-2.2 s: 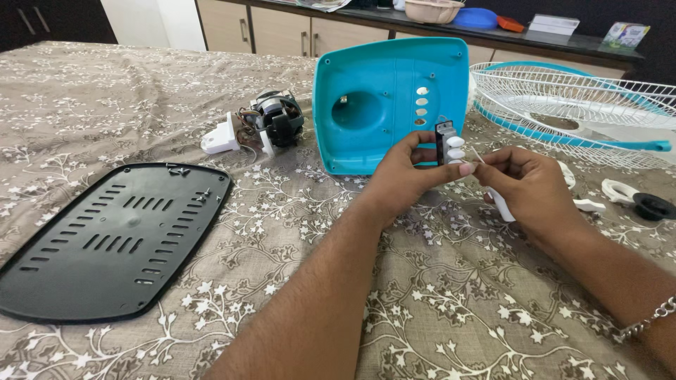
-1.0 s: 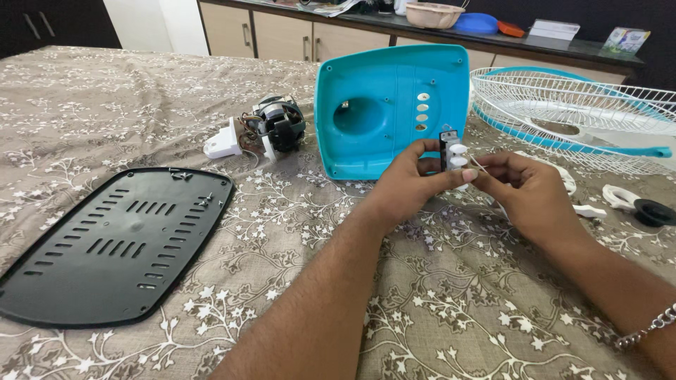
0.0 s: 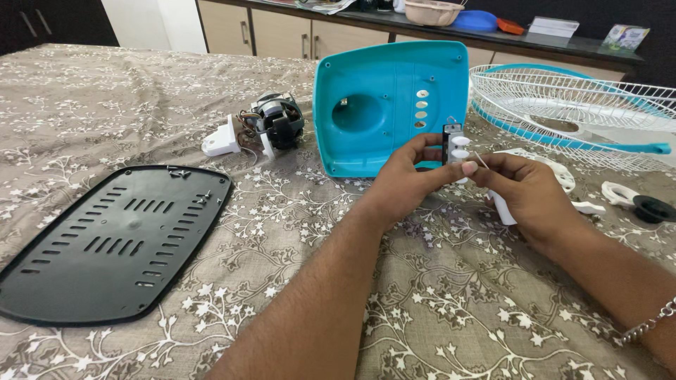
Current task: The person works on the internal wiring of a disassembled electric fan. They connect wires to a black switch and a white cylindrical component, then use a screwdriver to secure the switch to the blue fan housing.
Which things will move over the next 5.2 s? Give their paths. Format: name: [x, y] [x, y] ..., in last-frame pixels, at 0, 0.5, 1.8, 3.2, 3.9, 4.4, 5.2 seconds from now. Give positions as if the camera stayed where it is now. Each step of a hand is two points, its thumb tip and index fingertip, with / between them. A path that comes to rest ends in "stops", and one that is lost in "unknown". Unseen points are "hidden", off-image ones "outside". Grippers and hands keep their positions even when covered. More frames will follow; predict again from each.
black push-button switch with white buttons: [453, 149] [447, 157] [450, 149] [448, 161] stops
white cylindrical capacitor: [503, 209] [501, 189] [493, 211] [497, 212] [496, 216] stops
left hand: [470, 168]/[451, 142] [460, 161]/[449, 155] [462, 166]/[443, 135] [458, 157]/[447, 144] [457, 155]/[450, 147] [461, 161]/[452, 147] [461, 161]/[451, 149]
right hand: [474, 169]/[468, 170] [469, 183]/[470, 171] [478, 170]/[475, 169] [480, 171]/[479, 167] [475, 182]/[477, 167] [473, 182]/[477, 169] [470, 185]/[474, 171]

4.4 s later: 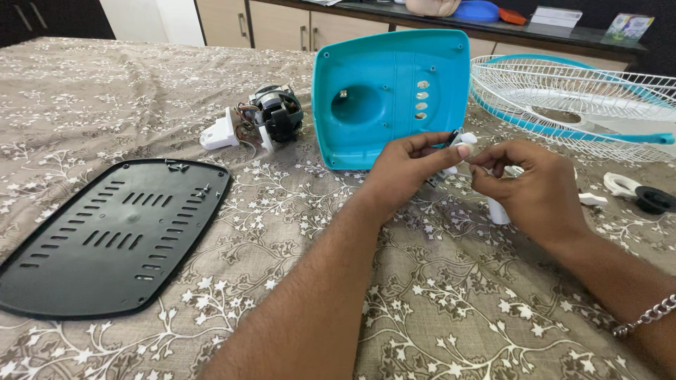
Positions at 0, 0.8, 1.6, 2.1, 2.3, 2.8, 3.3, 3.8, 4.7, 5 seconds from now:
black push-button switch with white buttons: [453, 154] [454, 153] [458, 148] [452, 145] [455, 142] [460, 143] [455, 142] [457, 142] [452, 154] [433, 150]
white cylindrical capacitor: [497, 210] [498, 213] [499, 212] [498, 207] [498, 207] [498, 208] [499, 206] [500, 206] [501, 185] [481, 192]
left hand: [463, 153]/[453, 139] [462, 154]/[453, 141] [467, 156]/[463, 133] [456, 153]/[449, 138] [459, 152]/[453, 133] [460, 154]/[460, 134] [458, 149]/[456, 134] [462, 151]/[457, 135] [461, 149]/[458, 144] [437, 129]/[432, 113]
right hand: [475, 175]/[479, 162] [471, 178]/[476, 164] [470, 177]/[476, 163] [468, 172]/[471, 159] [470, 171]/[468, 161] [465, 171]/[454, 162] [472, 162]/[466, 160] [470, 167]/[467, 159] [470, 178]/[469, 164] [452, 206]/[480, 152]

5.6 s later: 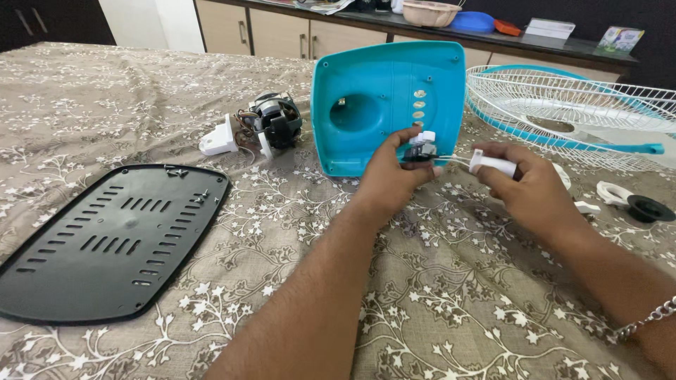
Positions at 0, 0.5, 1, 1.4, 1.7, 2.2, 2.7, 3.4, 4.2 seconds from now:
black push-button switch with white buttons: [420, 149] [423, 147] [414, 153] [402, 148] [391, 164] [373, 183] stops
white cylindrical capacitor: [493, 165] [495, 157] [477, 163] [456, 180] [446, 191] [447, 190] [439, 199] stops
left hand: [442, 172]/[421, 131] [448, 146]/[413, 139] [430, 171]/[395, 149] [409, 162]/[384, 142] [397, 183]/[367, 157] [320, 137]/[299, 104] [329, 144]/[313, 114] [199, 202]/[189, 188] [222, 177]/[216, 191]
right hand: [478, 173]/[476, 153] [498, 161]/[497, 147] [495, 157]/[495, 146] [472, 179]/[469, 170] [460, 193]/[462, 184] [452, 204]/[456, 182] [452, 212]/[445, 185] [457, 192]/[460, 183] [458, 190]/[460, 183]

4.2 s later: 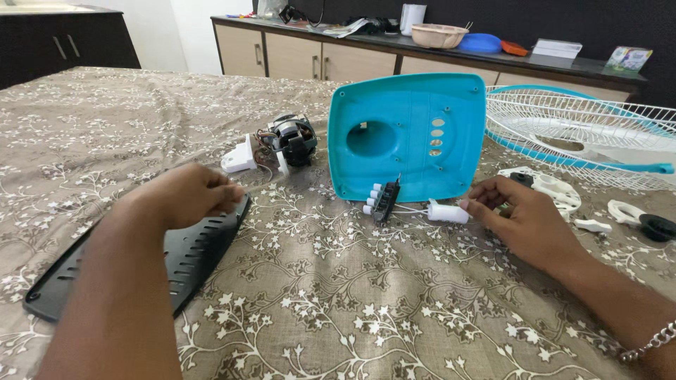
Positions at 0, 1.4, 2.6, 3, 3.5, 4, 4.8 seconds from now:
black push-button switch with white buttons: [383, 202] [383, 202] [383, 202] [383, 202] [440, 197] [441, 172] [438, 164]
white cylindrical capacitor: [448, 213] [448, 213] [445, 218] [444, 214] [473, 149] [468, 121] [460, 123]
left hand: [241, 194]/[235, 207] [419, 184]/[403, 158] [442, 230]/[410, 198] [436, 232]/[417, 199] [455, 163]/[460, 121] [461, 144]/[449, 104] [453, 143]/[452, 104]
right hand: [469, 205]/[471, 199] [507, 175]/[483, 187] [483, 200]/[471, 193] [486, 189]/[476, 185] [492, 178]/[483, 175] [506, 137]/[492, 130] [489, 138]/[481, 134]

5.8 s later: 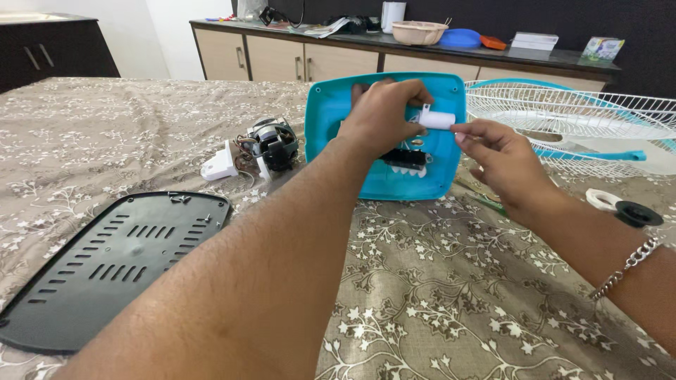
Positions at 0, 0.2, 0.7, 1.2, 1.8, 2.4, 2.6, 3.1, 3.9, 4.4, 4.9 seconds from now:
black push-button switch with white buttons: [405, 160] [402, 161] [411, 172] stops
left hand: [420, 136]/[425, 104] [421, 133]/[423, 101] [426, 140]/[429, 103] [432, 145]/[435, 107] [432, 143]/[438, 108] [432, 145]/[440, 110] [431, 145]/[439, 111] [433, 143]/[441, 109] [433, 143]/[437, 108] [434, 144]/[435, 97] [438, 144]/[440, 108]
right hand: [460, 139]/[454, 135] [448, 158]/[440, 156] [462, 168]/[453, 163] [476, 123]/[466, 118] [451, 118]/[447, 120] [448, 122]/[444, 120] [445, 121]/[441, 121] [447, 118]/[442, 123] [439, 117]/[448, 113] [442, 127]/[452, 118] [504, 203]/[515, 195]

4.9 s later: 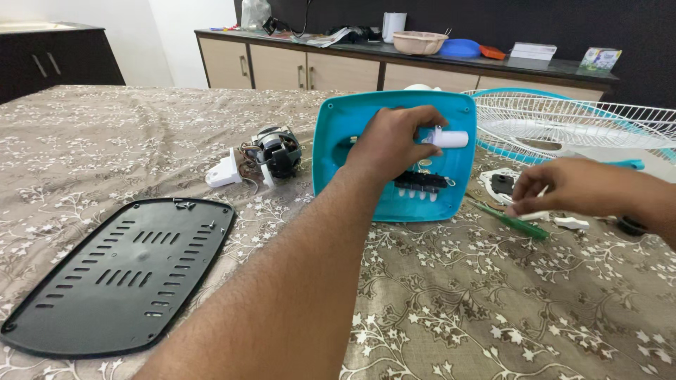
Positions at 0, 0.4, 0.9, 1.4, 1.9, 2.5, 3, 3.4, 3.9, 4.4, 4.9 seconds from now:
green screwdriver: [512, 221] [515, 207] [556, 117] [484, 127] [481, 124] [484, 119] [476, 123] [472, 126] [476, 124] [476, 122] [531, 101]
right hand: [507, 214]/[518, 206] [522, 215]/[533, 214] [568, 112]/[562, 103] [478, 134]/[490, 117] [479, 132]/[487, 112] [482, 126]/[489, 109] [467, 128]/[474, 98] [472, 137]/[471, 109] [474, 134]/[478, 104] [473, 136]/[477, 106] [514, 99]/[511, 100]

